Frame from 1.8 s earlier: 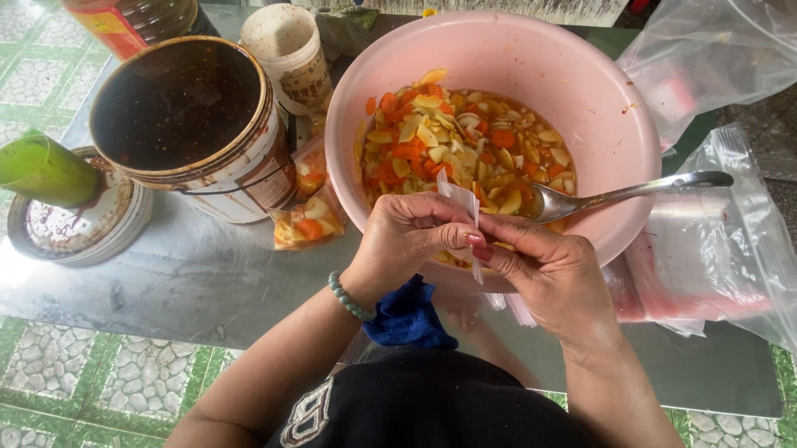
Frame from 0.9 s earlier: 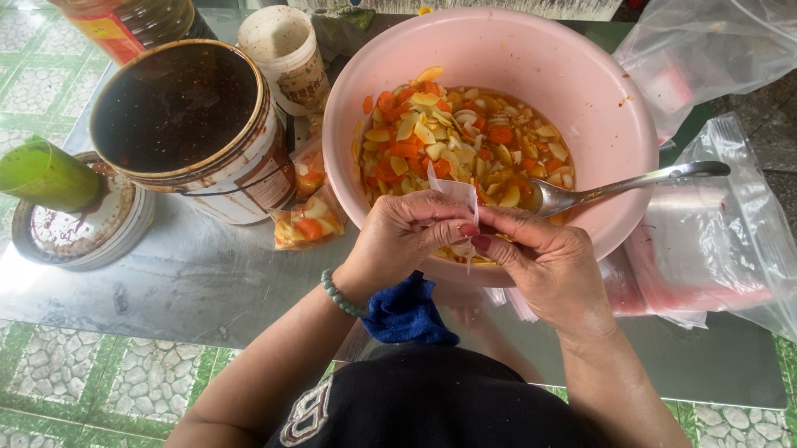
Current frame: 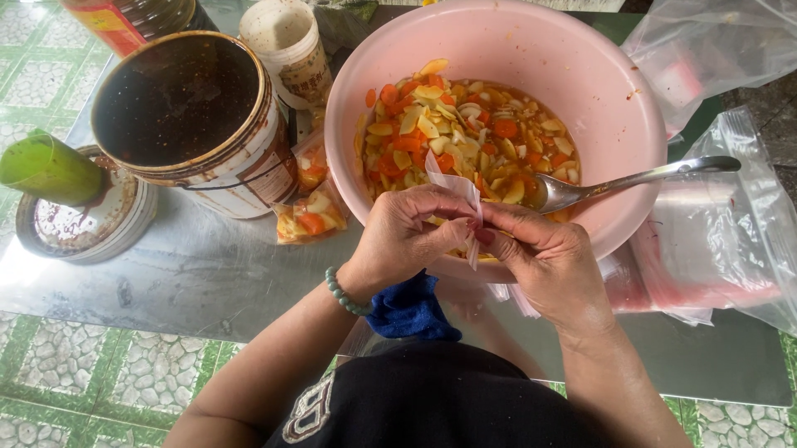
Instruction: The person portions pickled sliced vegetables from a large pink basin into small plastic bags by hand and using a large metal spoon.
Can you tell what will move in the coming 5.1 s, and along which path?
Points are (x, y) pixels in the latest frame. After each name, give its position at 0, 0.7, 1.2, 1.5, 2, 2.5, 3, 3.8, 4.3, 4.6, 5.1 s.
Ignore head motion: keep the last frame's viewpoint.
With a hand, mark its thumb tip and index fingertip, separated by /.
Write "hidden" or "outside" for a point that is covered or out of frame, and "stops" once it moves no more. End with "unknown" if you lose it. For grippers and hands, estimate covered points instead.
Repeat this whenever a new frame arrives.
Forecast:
large metal spoon: (621, 183) (621, 183) (621, 183) (621, 183) (621, 183) (621, 183) (576, 229) (463, 57) (509, 60) (578, 38) (354, 43)
small clear zip bag: (458, 202) (442, 188) (444, 167) (461, 171) (459, 133) (364, 91) (403, 163) (403, 171) (405, 162) (413, 142) (417, 171)
left hand: (466, 225)/(476, 215) (453, 212)/(456, 215) (445, 184)/(430, 191) (437, 186)/(432, 154) (444, 139)/(443, 134) (355, 104)/(346, 104) (392, 171)/(387, 166) (395, 189)/(392, 176) (397, 180)/(392, 169) (408, 149)/(401, 141) (415, 146)/(409, 135)
right hand: (485, 239)/(478, 208) (470, 212)/(474, 182) (472, 206)/(457, 166) (493, 177)/(492, 159) (450, 218)/(490, 130) (600, 170)/(668, 91) (619, 252)/(620, 223) (482, 50)/(481, 46) (563, 29)/(554, 45) outside/(646, 22) (574, 25)/(571, 58)

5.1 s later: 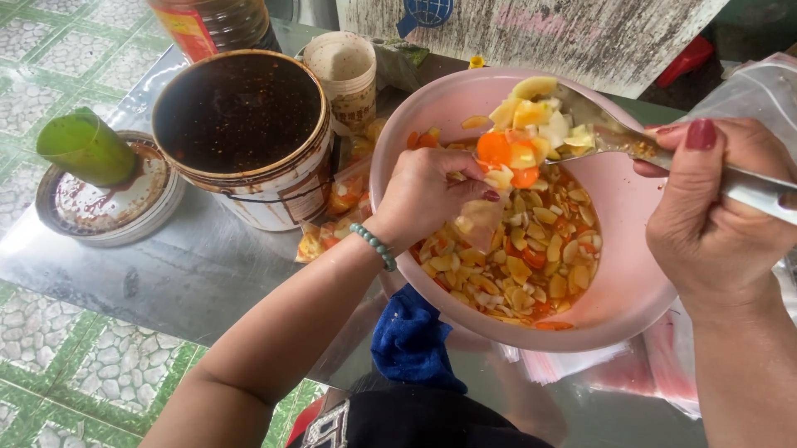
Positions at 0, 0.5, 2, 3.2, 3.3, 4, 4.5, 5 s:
large metal spoon: (648, 148) (647, 159) (648, 159) (653, 168) (652, 172) (653, 257) stops
small clear zip bag: (481, 214) (471, 225) (466, 206) (482, 227) (480, 228) (494, 225) (489, 219) (487, 219)
left hand: (483, 191)/(479, 180) (479, 198)/(474, 190) (471, 212)/(462, 201) (481, 221)/(476, 210) (480, 222)/(473, 210) (481, 231)/(477, 226) (481, 233)/(478, 225) (477, 227)/(478, 220)
right hand: (691, 125)/(670, 147) (694, 139)/(664, 156) (652, 139)/(644, 163) (709, 165)/(684, 174) (702, 160)/(684, 172) (612, 207)/(654, 154) (506, 210)/(496, 199) (526, 205)/(497, 190)

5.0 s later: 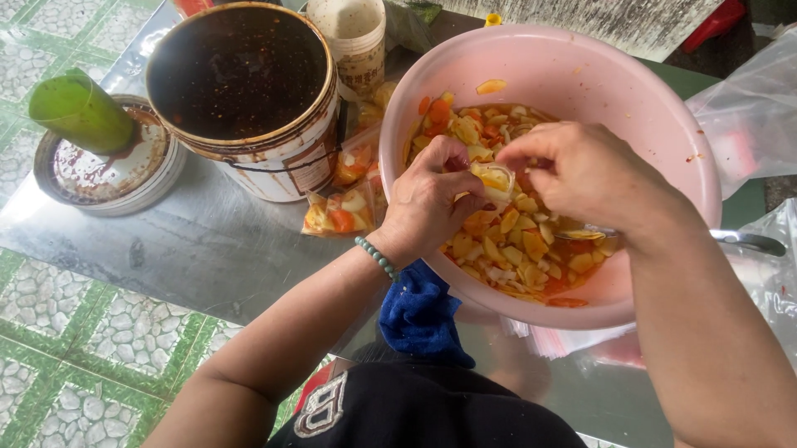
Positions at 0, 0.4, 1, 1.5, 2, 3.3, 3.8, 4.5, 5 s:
small clear zip bag: (489, 193) (485, 187) (494, 196) (487, 209) (500, 196) (487, 208) (492, 212) (481, 219) (486, 216)
left hand: (478, 201)/(480, 193) (479, 201)/(481, 191) (485, 215)/(490, 204) (468, 209)/(491, 181) (478, 193)/(477, 177) (478, 206)/(492, 132) (473, 208)/(489, 134) (475, 211)/(485, 199) (476, 193)/(479, 188)
right hand: (531, 177)/(501, 161) (529, 202)/(485, 195) (489, 179)/(486, 171) (513, 234)/(505, 200) (523, 200)/(529, 194) (501, 241)/(479, 207) (521, 216)/(510, 158) (513, 221)/(524, 191) (524, 221)/(524, 189)

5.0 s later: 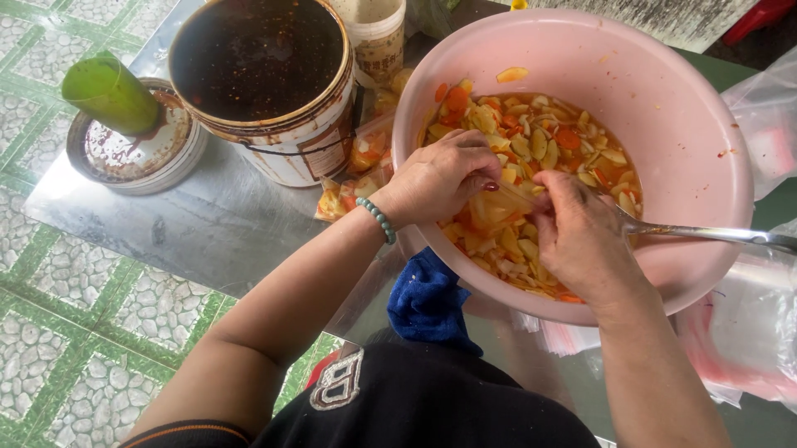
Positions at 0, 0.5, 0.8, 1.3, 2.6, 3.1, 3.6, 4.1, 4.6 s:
small clear zip bag: (497, 208) (493, 206) (493, 208) (496, 213) (502, 205) (503, 207) (528, 215) (438, 121) (379, 110)
left hand: (488, 183)/(491, 178) (477, 176)/(485, 173) (483, 180)/(487, 175) (494, 190)/(498, 186) (490, 170)/(489, 172) (499, 177)/(486, 172) (493, 197)/(490, 189) (397, 91)/(392, 101) (377, 156)/(374, 117)
right hand: (537, 214)/(538, 181) (526, 209)/(530, 178) (531, 205)/(531, 188) (523, 197)/(521, 176) (543, 208)/(554, 189) (537, 203)/(554, 173) (556, 186)/(580, 183) (587, 184)/(626, 147) (633, 278)/(646, 266)

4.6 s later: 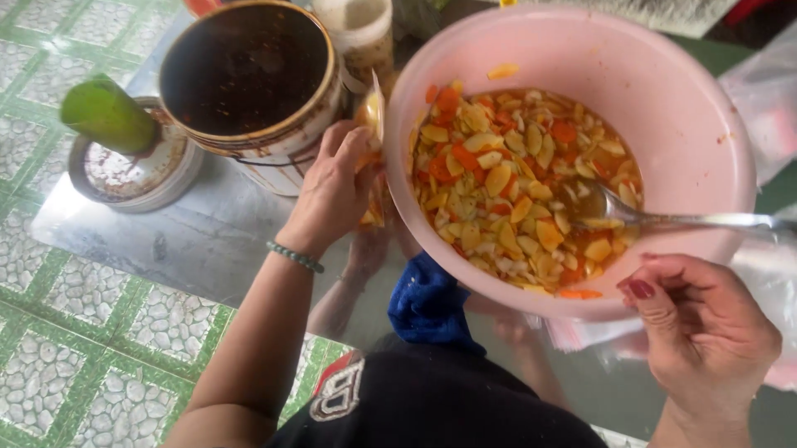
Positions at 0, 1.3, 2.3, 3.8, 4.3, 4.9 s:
small clear zip bag: (371, 124) (375, 86) stops
small clear zip bag: hidden (582, 226) (572, 216) (579, 214) (563, 208) (579, 219)
left hand: (372, 169)/(368, 131) (583, 276)/(589, 270) (549, 248)/(557, 242) (548, 245)/(556, 238) (549, 231)/(552, 230) (567, 248)/(586, 226)
right hand: (638, 283)/(651, 270) (598, 282)/(602, 252) (566, 269)/(564, 245) (558, 254)/(567, 236) (589, 207)/(603, 194) (606, 209)/(592, 187)

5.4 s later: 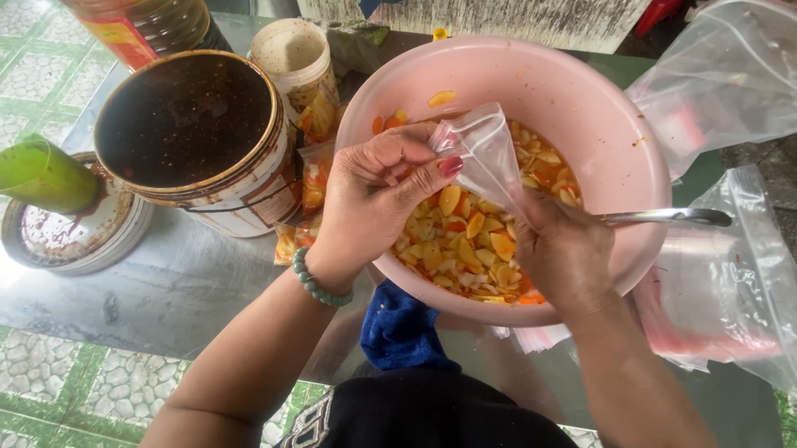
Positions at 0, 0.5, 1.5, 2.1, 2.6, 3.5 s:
large metal spoon: (620, 219) (604, 219) (513, 111) (586, 90) (529, 100) (538, 133)
small clear zip bag: (483, 156) (414, 179) (422, 179) (425, 188) (418, 198) (408, 191)
left hand: (450, 170)/(450, 163) (405, 195)/(403, 189) (414, 207)/(404, 194) (432, 178)/(429, 167) (421, 174)/(414, 166) (408, 194)/(402, 185)
right hand: (517, 215)/(512, 189) (630, 236)/(643, 211) (527, 97)/(520, 109) (673, 27)/(646, 69) (588, 87)/(573, 97) (531, 129)/(529, 135)

